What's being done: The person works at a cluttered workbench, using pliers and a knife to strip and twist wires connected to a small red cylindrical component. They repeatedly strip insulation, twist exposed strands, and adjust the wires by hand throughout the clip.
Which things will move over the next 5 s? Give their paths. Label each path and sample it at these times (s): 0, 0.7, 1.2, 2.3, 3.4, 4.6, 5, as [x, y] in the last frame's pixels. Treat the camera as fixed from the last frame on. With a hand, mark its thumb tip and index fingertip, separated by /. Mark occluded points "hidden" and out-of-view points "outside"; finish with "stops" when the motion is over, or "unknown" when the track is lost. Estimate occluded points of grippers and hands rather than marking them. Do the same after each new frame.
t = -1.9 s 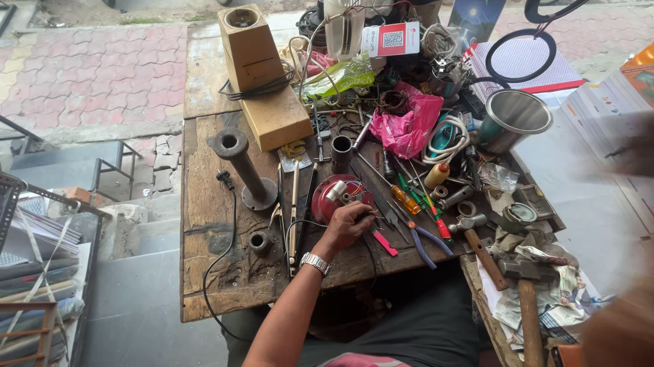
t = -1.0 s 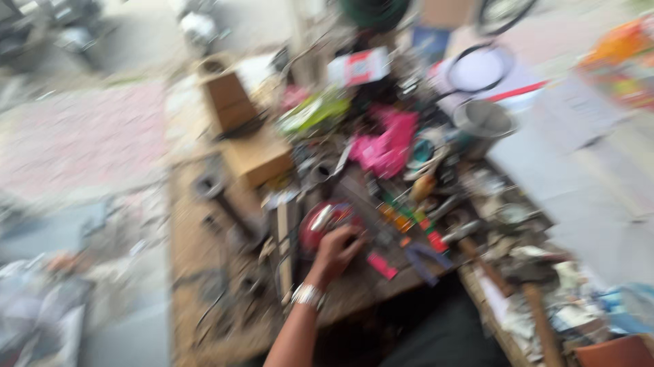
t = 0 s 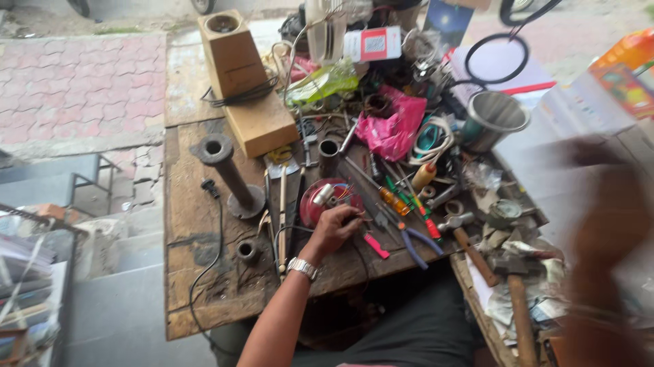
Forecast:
right hand: [500, 176]/[518, 149] [376, 225]/[372, 217] [373, 214]/[377, 218] [379, 218]/[373, 208] [375, 220]/[376, 217] [372, 222]/[373, 213] [371, 215]/[372, 206]

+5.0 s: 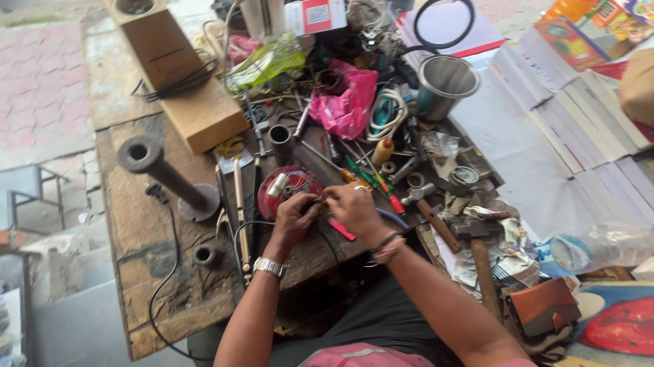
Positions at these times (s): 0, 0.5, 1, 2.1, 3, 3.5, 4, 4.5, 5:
black power cord with plug: [250, 222] [250, 221] [248, 221] [246, 220] [264, 226] [262, 223] [261, 231] [263, 234] [314, 226]
thin red wire: [321, 199] [320, 199] [319, 198] [322, 196] [335, 201] [329, 196] [323, 189] [327, 194] [322, 196]
left hand: [321, 203]/[320, 198] [320, 203]/[319, 197] [320, 202]/[318, 196] [321, 199]/[319, 192] [329, 212]/[335, 207] [325, 202]/[326, 199] [314, 191]/[319, 188] [320, 197]/[323, 192] [315, 202]/[314, 196]
right hand: [327, 200]/[328, 191] [329, 204]/[325, 198] [324, 201]/[326, 197] [327, 201]/[328, 197] [343, 195]/[340, 193] [336, 203]/[336, 194] [333, 207]/[332, 193] [326, 209]/[327, 202] [331, 203]/[331, 196]

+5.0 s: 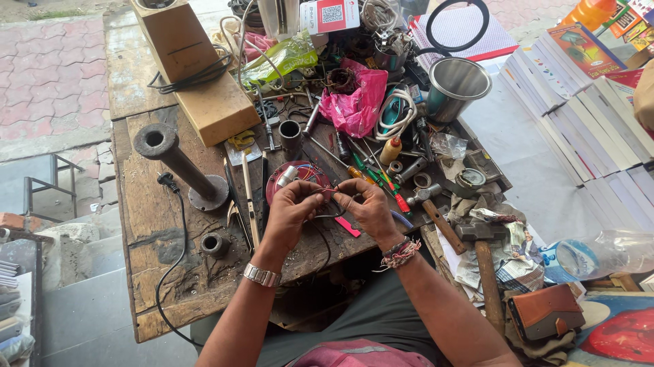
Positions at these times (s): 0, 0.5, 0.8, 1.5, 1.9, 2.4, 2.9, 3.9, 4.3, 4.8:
black electrical tape roll: [421, 180] [421, 180] [421, 180] [421, 180] [421, 180] [421, 180] [398, 189] [340, 209] [341, 222] [335, 215]
black power cord with plug: [320, 218] [320, 219] [317, 246] [334, 240] [333, 241] [331, 240] [273, 218] stops
left hand: [322, 195]/[321, 189] [326, 194]/[326, 186] [328, 197]/[325, 193] [316, 194]/[319, 197] [308, 193]/[308, 198] [311, 199]/[312, 201] [316, 227]/[312, 223] [341, 215]/[336, 202] [331, 231]/[332, 218] [339, 236]/[332, 219]
right hand: [337, 197]/[338, 190] [336, 200]/[335, 192] [336, 201]/[335, 193] [342, 196]/[342, 192] [345, 197]/[344, 195] [359, 211]/[362, 199] [416, 183]/[420, 176] [352, 218]/[356, 205] [358, 214]/[354, 206] [351, 210]/[344, 204]

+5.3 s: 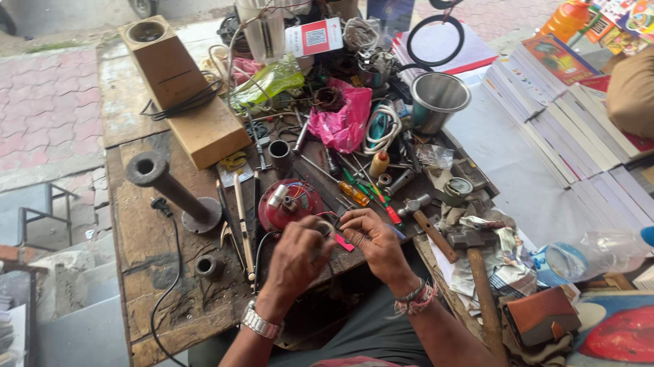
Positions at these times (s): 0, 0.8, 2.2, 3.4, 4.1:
black electrical tape roll: [323, 230] [299, 232] hidden [302, 268] [302, 268]
strip of black tape: hidden [340, 230] hidden [351, 205] [329, 202]
left hand: [333, 242]/[317, 240] [310, 231]/[301, 228] [283, 176]/[279, 177] [332, 212]/[335, 214] [318, 216]/[321, 215]
right hand: [345, 233]/[341, 231] [365, 231]/[358, 227] [349, 366]/[348, 359] [348, 213]/[352, 197] [328, 209]/[330, 192]

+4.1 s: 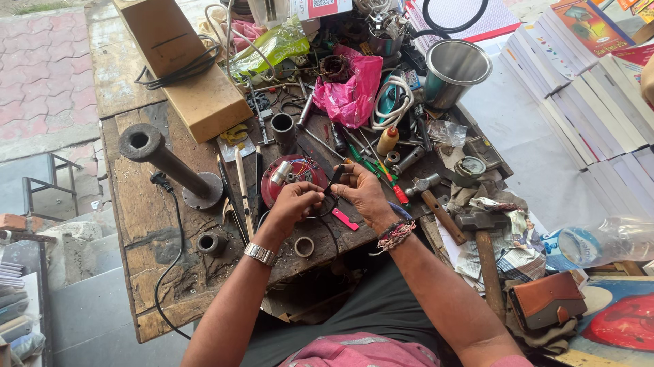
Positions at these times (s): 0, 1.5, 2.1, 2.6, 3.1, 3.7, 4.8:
strip of black tape: [334, 180] hidden [324, 191] [328, 180] hidden hidden [331, 181]
black power cord with plug: [265, 215] [262, 217] [325, 236] [328, 235] [330, 239] [321, 242] [329, 243]
left hand: [322, 195]/[325, 194] [316, 196]/[312, 197] [318, 193]/[322, 193] [317, 185]/[319, 194] [318, 188]/[317, 195] [317, 185]/[312, 196] [316, 181]/[318, 192]
right hand: [333, 188]/[335, 170] [322, 199]/[326, 191] [331, 194]/[332, 189] [341, 176]/[348, 167] [325, 198]/[322, 189] [314, 209]/[326, 190] [325, 202]/[330, 193]

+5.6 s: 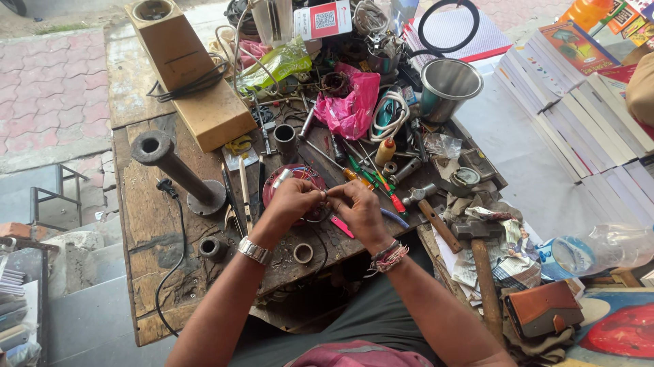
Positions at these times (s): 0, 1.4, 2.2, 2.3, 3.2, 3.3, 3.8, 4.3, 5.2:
black power cord with plug: [323, 244] [316, 245] [324, 242] [326, 242] [325, 243] [326, 243] [325, 242] [306, 231] [300, 227]
right hand: [329, 199]/[329, 193] [339, 190]/[331, 191] [334, 198]/[335, 192] stops

